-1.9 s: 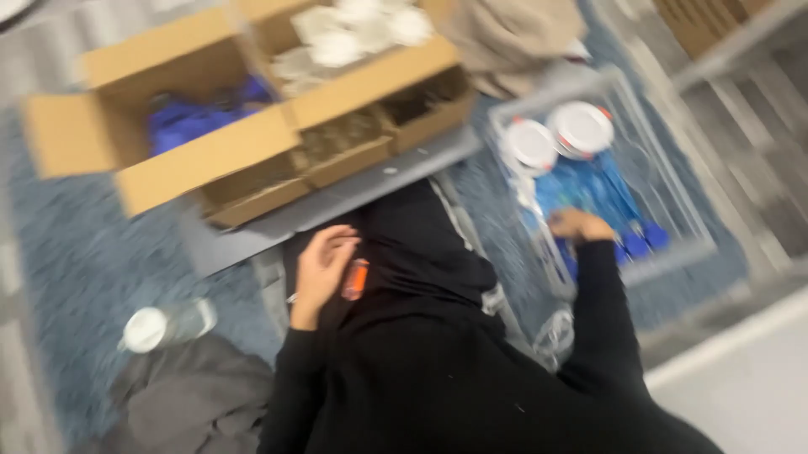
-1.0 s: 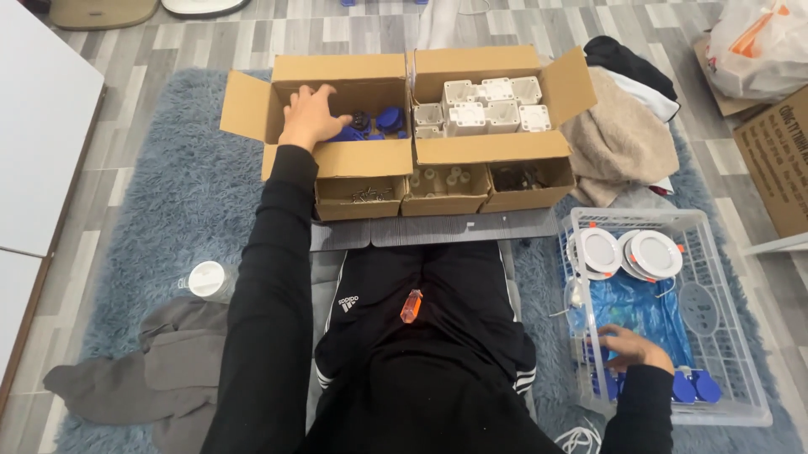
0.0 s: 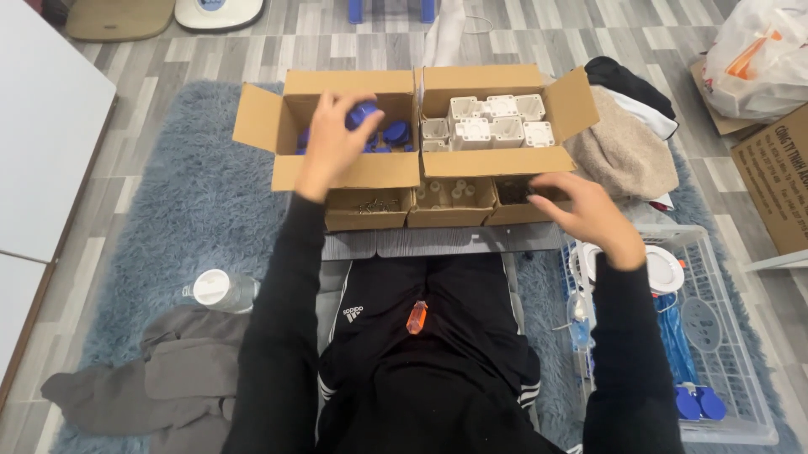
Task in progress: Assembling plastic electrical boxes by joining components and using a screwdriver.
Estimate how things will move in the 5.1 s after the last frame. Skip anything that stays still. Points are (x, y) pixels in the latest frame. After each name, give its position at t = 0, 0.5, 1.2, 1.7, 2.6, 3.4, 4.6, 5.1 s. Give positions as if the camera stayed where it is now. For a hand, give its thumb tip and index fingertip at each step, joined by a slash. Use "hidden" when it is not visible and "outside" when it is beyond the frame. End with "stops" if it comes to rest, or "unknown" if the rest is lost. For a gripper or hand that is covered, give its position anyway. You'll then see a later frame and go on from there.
blue socket cover with black core: (362, 116) (413, 234) (416, 247) (417, 247) (409, 249) (415, 242) stops
black rubber gasket: hidden hidden hidden hidden (491, 209) (426, 258) (417, 244) (417, 242)
left hand: (377, 120)/(370, 102) (406, 240)/(419, 206) (429, 264)/(422, 230) (429, 264)/(422, 231) (437, 259)/(436, 237) (414, 255)/(418, 258) (407, 246)/(409, 247) (408, 247)/(410, 247)
right hand: (539, 200)/(540, 181) (502, 191)/(508, 199) (491, 185)/(504, 186) (524, 199)/(525, 183) (494, 210)/(499, 197) (434, 261)/(434, 250) (429, 244)/(427, 242) (427, 244)/(426, 243)

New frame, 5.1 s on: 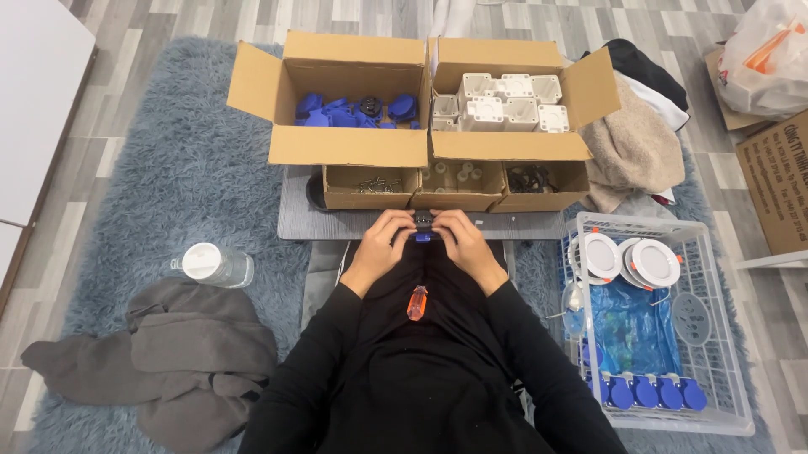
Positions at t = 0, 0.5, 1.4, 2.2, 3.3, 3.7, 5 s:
left hand: (414, 228)/(415, 228) (413, 232)/(411, 233) (424, 247)/(406, 209) (425, 248)/(408, 211) (426, 251)/(422, 213) (434, 261)/(424, 210) (431, 256)/(420, 214)
right hand: (433, 225)/(432, 225) (435, 232)/(435, 232) (429, 233)/(427, 231) (428, 240)/(430, 237) (441, 223)/(436, 217) (440, 221)/(436, 214) (459, 90)/(477, 87)

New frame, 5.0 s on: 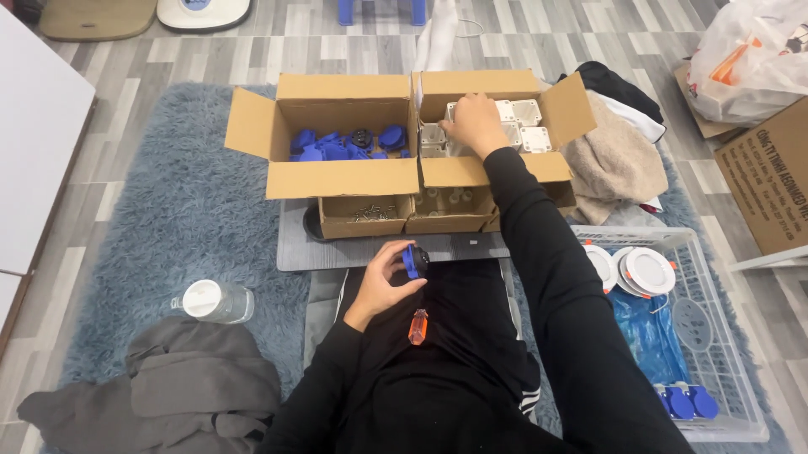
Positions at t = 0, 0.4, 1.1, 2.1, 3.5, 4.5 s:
blue socket cover with black core: (414, 261) (412, 259) (402, 264) (407, 286) (410, 289) (403, 291)
black rubber gasket: (417, 261) (414, 259) (400, 264) hidden hidden hidden
white plastic box housing: (456, 113) (455, 98) (506, 231) (432, 285) (416, 277) (407, 278)
left hand: (427, 285)/(414, 244) (424, 282)/(412, 239) (418, 281)/(405, 246) (429, 312)/(406, 264) (423, 291)/(417, 256) (427, 296)/(411, 268)
right hand: (444, 122)/(461, 118) (457, 105)/(465, 107) (551, 225)/(502, 207) (422, 309)/(437, 262) (419, 304)/(426, 264) (422, 298)/(408, 266)

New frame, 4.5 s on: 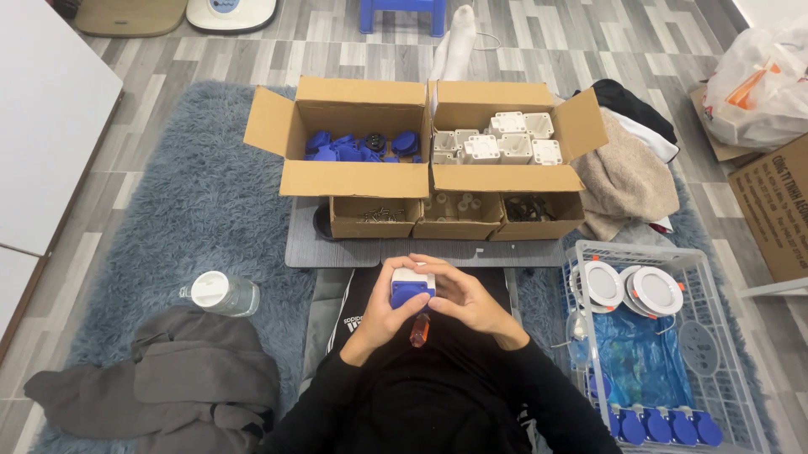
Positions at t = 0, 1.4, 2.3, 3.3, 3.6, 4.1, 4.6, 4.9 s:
blue socket cover with black core: (409, 294) (415, 295) (414, 295) (412, 294) (417, 298) (429, 303) (427, 299) (397, 273)
white plastic box housing: (414, 281) (430, 292) (431, 293) (425, 286) (426, 286) (428, 284) (426, 281) (405, 264)
small translucent cable grommet: hidden hidden (448, 202) (441, 288) (444, 289) hidden hidden hidden
orange-handled screwdriver: (419, 332) (419, 332) (419, 332) (419, 332) (419, 332) (419, 332) (419, 332) (398, 346)
left hand: (433, 300)/(419, 271) (433, 289)/(427, 271) (432, 290)/(429, 273) (429, 288)/(421, 272) (437, 298)/(425, 273) (455, 308)/(431, 273) (452, 304)/(428, 272) (424, 272)/(406, 254)
right hand: (428, 301)/(415, 269) (426, 200)/(438, 208) (442, 211)/(446, 202) (446, 299)/(440, 286) (445, 300)/(444, 292) (450, 277)/(443, 287) (447, 268)/(430, 294) (420, 321)/(406, 314)

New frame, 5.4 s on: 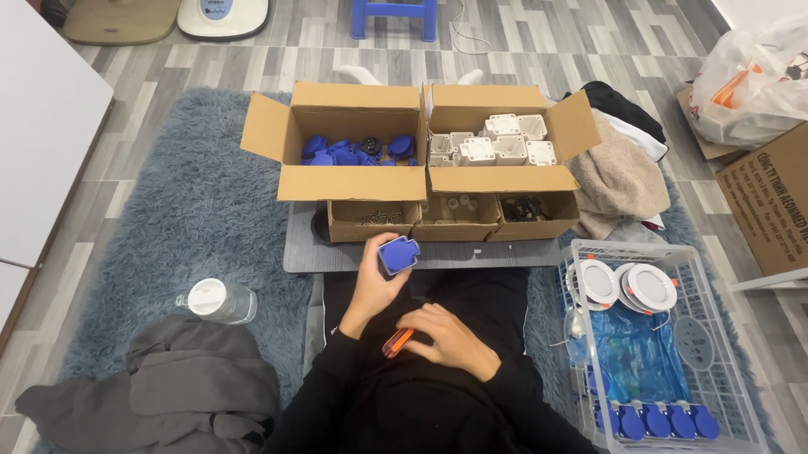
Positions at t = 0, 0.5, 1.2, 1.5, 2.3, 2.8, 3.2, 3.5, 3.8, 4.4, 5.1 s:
blue socket cover with black core: (398, 255) (419, 250) (418, 251) (418, 247) (428, 246) stops
white plastic box housing: (399, 261) (412, 263) (411, 265) (413, 261) (424, 259) stops
orange-handled screwdriver: (398, 342) (450, 298) (419, 211) (419, 209) (515, 220) (534, 226) (541, 225) (542, 228) (541, 231) (550, 216) (509, 185)
small metal screw: hidden hidden hidden hidden (386, 216) (390, 229) (390, 233) (391, 231) (389, 231) (405, 251) (441, 245)
left hand: (413, 269)/(396, 235) (430, 268)/(411, 239) (435, 270)/(408, 240) (431, 266)/(409, 237) (404, 250)/(381, 228) (391, 240)/(389, 221) (382, 234)/(388, 227) (377, 233)/(380, 228) (376, 234)/(378, 228) (395, 243)/(397, 240) (436, 267)/(427, 239)
right hand: (402, 344)/(398, 329) (445, 315)/(448, 279) (420, 213)/(440, 195) (415, 215)/(431, 197) (504, 216)/(535, 202) (518, 226)/(550, 209) (523, 229)/(555, 211) (523, 231)/(557, 214) (519, 237)/(554, 222) (530, 227)/(573, 194) (496, 200)/(526, 154)

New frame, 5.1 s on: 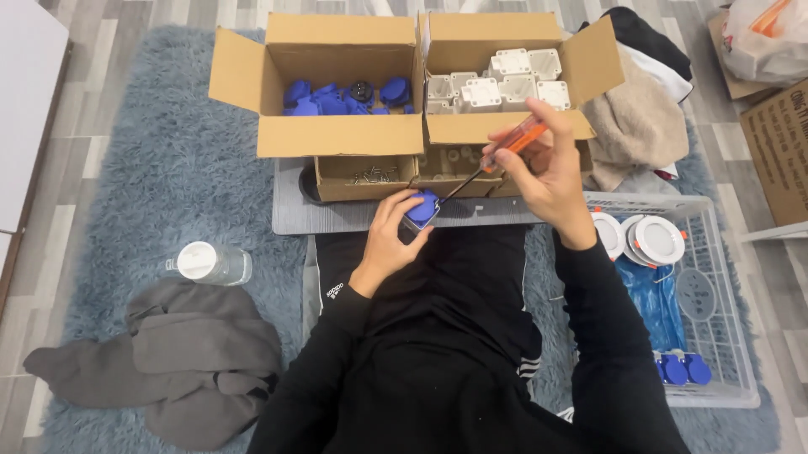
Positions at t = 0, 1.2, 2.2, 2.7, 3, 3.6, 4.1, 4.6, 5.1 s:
orange-handled screwdriver: (515, 141) (467, 149) (459, 149) (461, 155) (460, 148) (454, 152) (456, 148) (458, 145) (454, 151)
right hand: (499, 154)/(535, 97) (472, 162)/(450, 100) (442, 169)/(433, 112) (464, 167)/(428, 105) (432, 168)/(429, 109) (456, 170)/(428, 112) (449, 160)/(430, 102) (429, 164)/(428, 115) (452, 168)/(426, 116)

